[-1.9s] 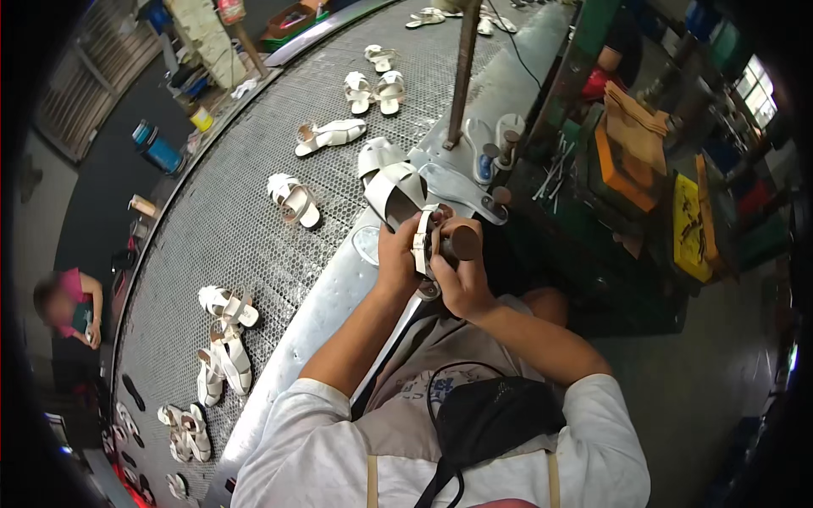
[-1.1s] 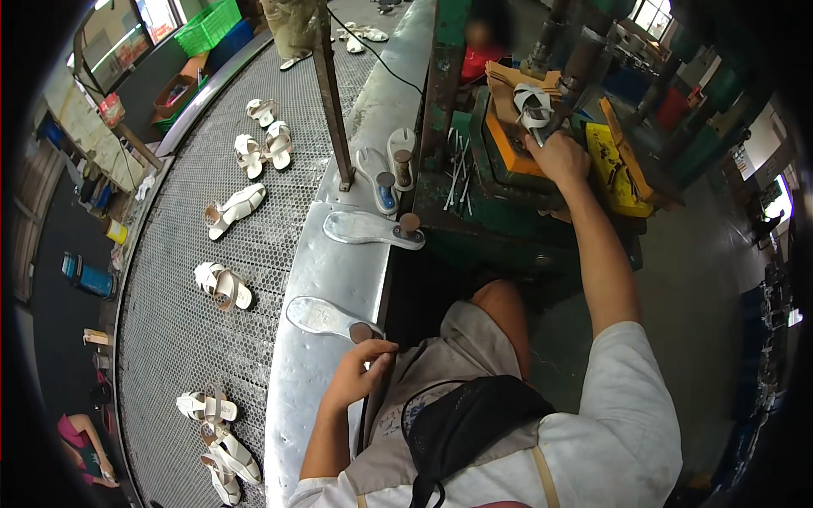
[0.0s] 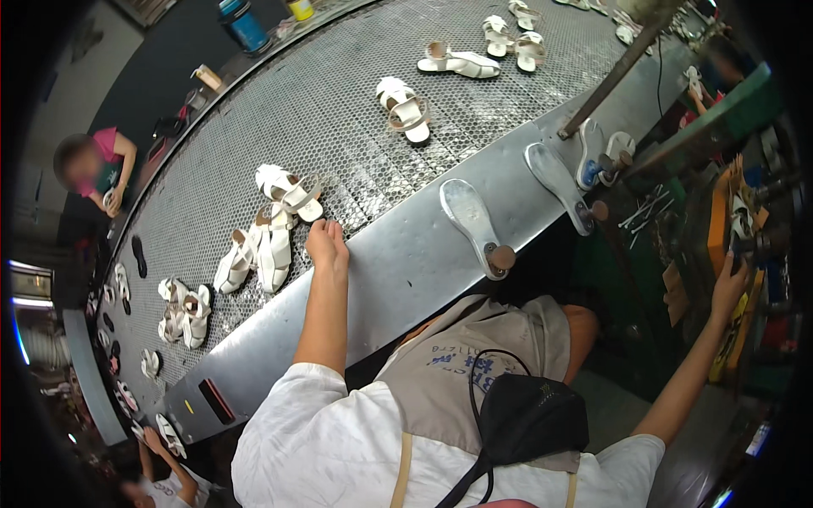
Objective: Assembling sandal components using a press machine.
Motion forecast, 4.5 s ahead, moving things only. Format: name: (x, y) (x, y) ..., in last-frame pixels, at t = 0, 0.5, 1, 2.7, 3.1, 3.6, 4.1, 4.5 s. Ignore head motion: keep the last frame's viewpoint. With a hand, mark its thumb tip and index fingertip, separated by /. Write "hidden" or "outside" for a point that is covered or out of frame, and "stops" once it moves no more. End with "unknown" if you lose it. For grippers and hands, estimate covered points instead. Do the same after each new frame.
white strappy sandal: (742, 222) (740, 213) (691, 223) (431, 72) stops
white strappy sandal: (288, 192) (284, 175) (392, 168) (480, 232) (508, 292) (517, 332) (727, 241) (721, 220)
metal shoe last with peg: (741, 245) (739, 231) (680, 246) hidden (498, 211) stops
metal shoe last with peg: (473, 226) (473, 226) (473, 226) (480, 239) (520, 286) (514, 318) (717, 258) (711, 238)
left hand: (320, 216)/(325, 215) (298, 187)/(304, 186) (417, 202)/(436, 187) (480, 233)/(493, 228) (499, 307)/(522, 259) (417, 216)/(463, 215) (420, 257)/(425, 239) (417, 263)/(426, 247)
right hand: (731, 252)/(741, 255) (739, 224)/(742, 232) (685, 239)/(687, 235) (489, 258)/(496, 261) (486, 330)/(520, 294) (501, 360)/(536, 313) (704, 252)/(718, 281) (700, 234)/(719, 263)

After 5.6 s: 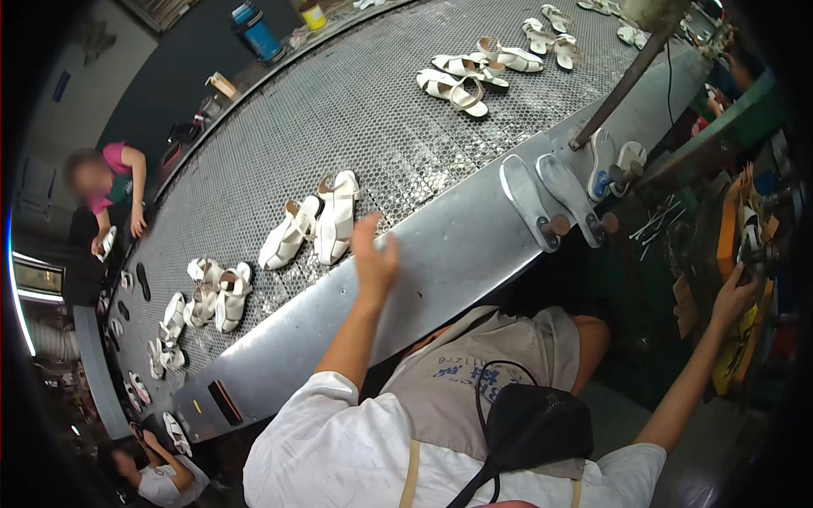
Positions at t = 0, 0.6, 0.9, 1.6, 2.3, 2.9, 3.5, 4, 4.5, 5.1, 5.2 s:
white strappy sandal: (751, 235) (751, 235) (751, 235) (747, 224) (495, 154) (368, 89) stops
white strappy sandal: (288, 234) (288, 234) (288, 221) (368, 290) (458, 222) (361, 254) (476, 227) (565, 274) (732, 231) (736, 225) (736, 225)
white strappy sandal: (335, 217) (335, 217) (335, 217) (335, 217) (335, 217) (335, 217) (335, 217) (335, 217) (335, 217) (380, 174) (378, 171)
metal shoe last with peg: (528, 201) (528, 201) (528, 201) (528, 201) (512, 202) (502, 203) (492, 291) (564, 287) (723, 247) (729, 245) (729, 245)
metal shoe last with peg: (747, 254) (747, 254) (747, 254) (743, 241) (500, 247) (448, 241) stops
left hand: (388, 236)/(381, 219) (287, 248)/(253, 260) (287, 231)/(261, 237) (345, 238)/(390, 236) (466, 229)/(479, 219) (353, 236)/(383, 224) (475, 220)/(502, 221) (556, 314)/(569, 282) (488, 296)/(502, 286) (366, 203)/(334, 171) (363, 203)/(330, 170)
right hand: (740, 262)/(747, 270) (751, 242)/(752, 256) (751, 235)/(754, 246) (743, 230)/(745, 240) (516, 291)/(525, 283) (513, 243)/(522, 229) (515, 305)/(515, 303) (530, 336)/(557, 316) (712, 247)/(715, 269) (716, 266)/(731, 286) (717, 270)/(735, 288)

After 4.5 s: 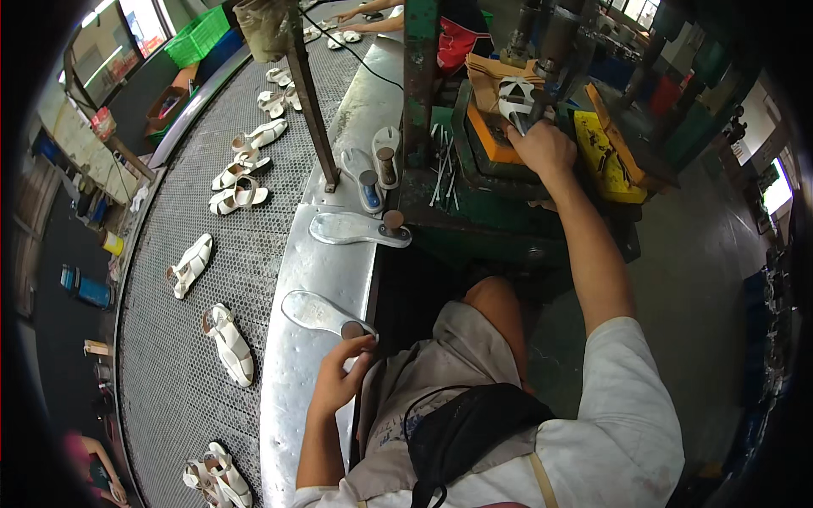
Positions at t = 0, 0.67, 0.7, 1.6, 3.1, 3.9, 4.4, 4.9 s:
white strappy sandal: (516, 98) (515, 90) (515, 90) (519, 89) (216, 270) stops
white strappy sandal: (230, 344) (229, 338) (229, 335) (254, 354) (325, 351) (503, 123) (511, 117) hidden
metal shoe last with peg: (521, 118) (524, 109) (524, 109) (527, 105) (367, 330) (513, 142) (519, 137) hidden
left hand: (366, 354)/(369, 338) (252, 357)/(213, 353) (251, 357)/(211, 354) (233, 348)/(241, 322) (369, 339)/(376, 323) (283, 401)/(279, 393) (289, 400)/(284, 393) (308, 497)/(300, 493)
right hand: (513, 129)/(537, 137) (529, 138)/(563, 132) (532, 139)/(566, 130) (527, 98)/(540, 104) (398, 385)/(396, 351) (502, 150)/(533, 154) (512, 149)/(543, 147) (352, 366)/(362, 337)

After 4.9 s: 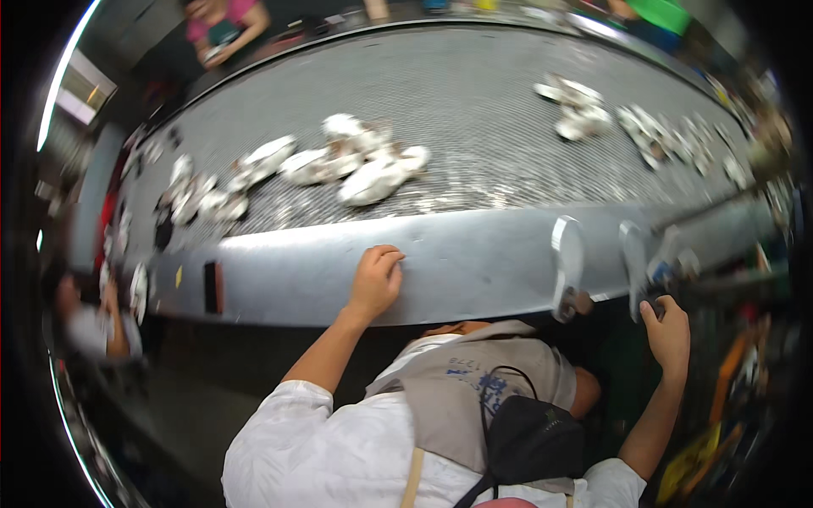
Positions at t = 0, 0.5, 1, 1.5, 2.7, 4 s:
white strappy sandal: hidden hidden hidden hidden (755, 341) (655, 153)
white strappy sandal: (381, 177) (381, 177) (381, 177) (381, 177) (472, 146) (670, 222)
metal shoe last with peg: hidden hidden hidden hidden (752, 359) (699, 283)
metal shoe last with peg: (567, 267) (567, 267) (567, 267) (576, 263) (579, 253) (579, 253)
left hand: (395, 266)/(399, 255) (316, 337)/(309, 318) (326, 321)/(320, 300) (319, 320)/(313, 299) (454, 147)/(438, 116) (671, 212)/(673, 215)
right hand: (647, 304)/(659, 304) (512, 301)/(529, 280) (527, 289)/(537, 273) (540, 307)/(552, 297) (742, 369)/(745, 379) (688, 308)/(692, 303)

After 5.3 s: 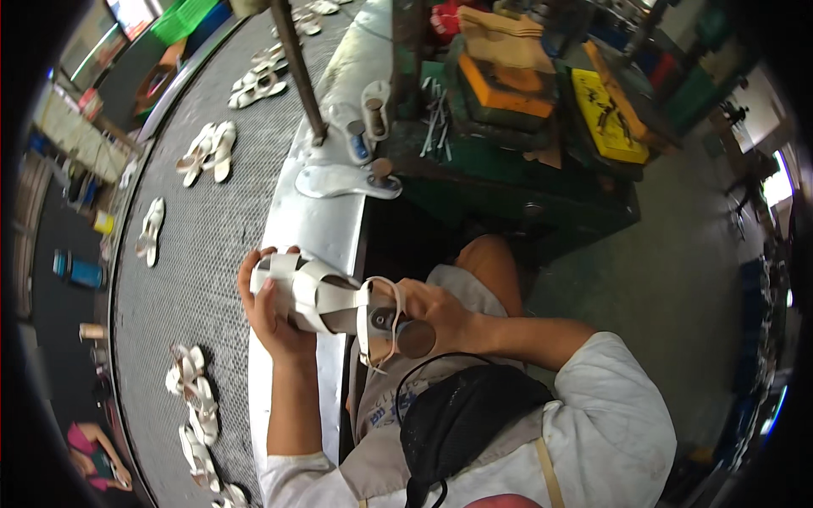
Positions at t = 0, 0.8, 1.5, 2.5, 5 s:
white strappy sandal: (324, 302) (499, 28) (503, 23) (511, 34) (548, 22)
white strappy sandal: (202, 410) (202, 410) (202, 410) (202, 410) (225, 341)
metal shoe last with peg: (356, 317) (510, 49) (514, 44) (520, 56) (565, 33)
left hand: (266, 281)/(256, 247) (274, 321)/(271, 309) unknown
right hand: (393, 342)/(388, 299) (498, 57)/(543, 60) (503, 55)/(536, 65) (512, 72)/(552, 75) (541, 32)/(554, 29)

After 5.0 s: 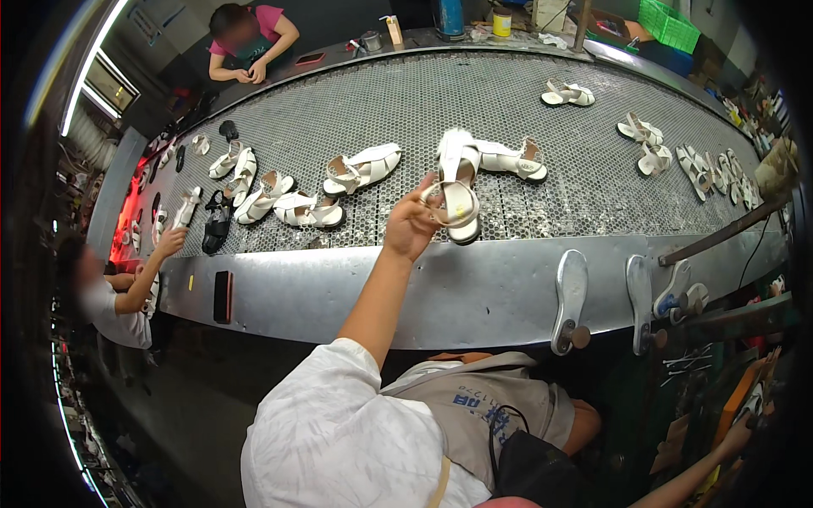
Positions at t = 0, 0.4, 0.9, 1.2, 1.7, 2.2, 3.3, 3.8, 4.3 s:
white strappy sandal: (755, 404) (750, 385) (703, 367) (653, 205) (576, 117) stops
white strappy sandal: (457, 182) (479, 236) (609, 329) (596, 221) (653, 309) (636, 365) (755, 368) (754, 369) (762, 366)
metal shoe last with peg: (750, 417) (745, 397) (678, 389) (618, 339) (650, 330) (619, 386) (745, 377) (744, 378) (753, 380)
left hand: (414, 202)/(425, 186) (475, 222)/(499, 224) (606, 338)/(611, 345) (607, 232)/(616, 234) (640, 338)/(639, 344) (652, 329)/(666, 303) (583, 252)/(588, 247) (578, 253)/(585, 248) (573, 225)/(575, 203)
right hand: (750, 403)/(751, 409) (747, 396)/(745, 406) (681, 392)/(684, 388) (610, 384)/(617, 372) (623, 357)/(646, 355) (580, 408)/(613, 402) (741, 372)/(733, 392) (741, 372)/(734, 388) (726, 400)/(729, 418)

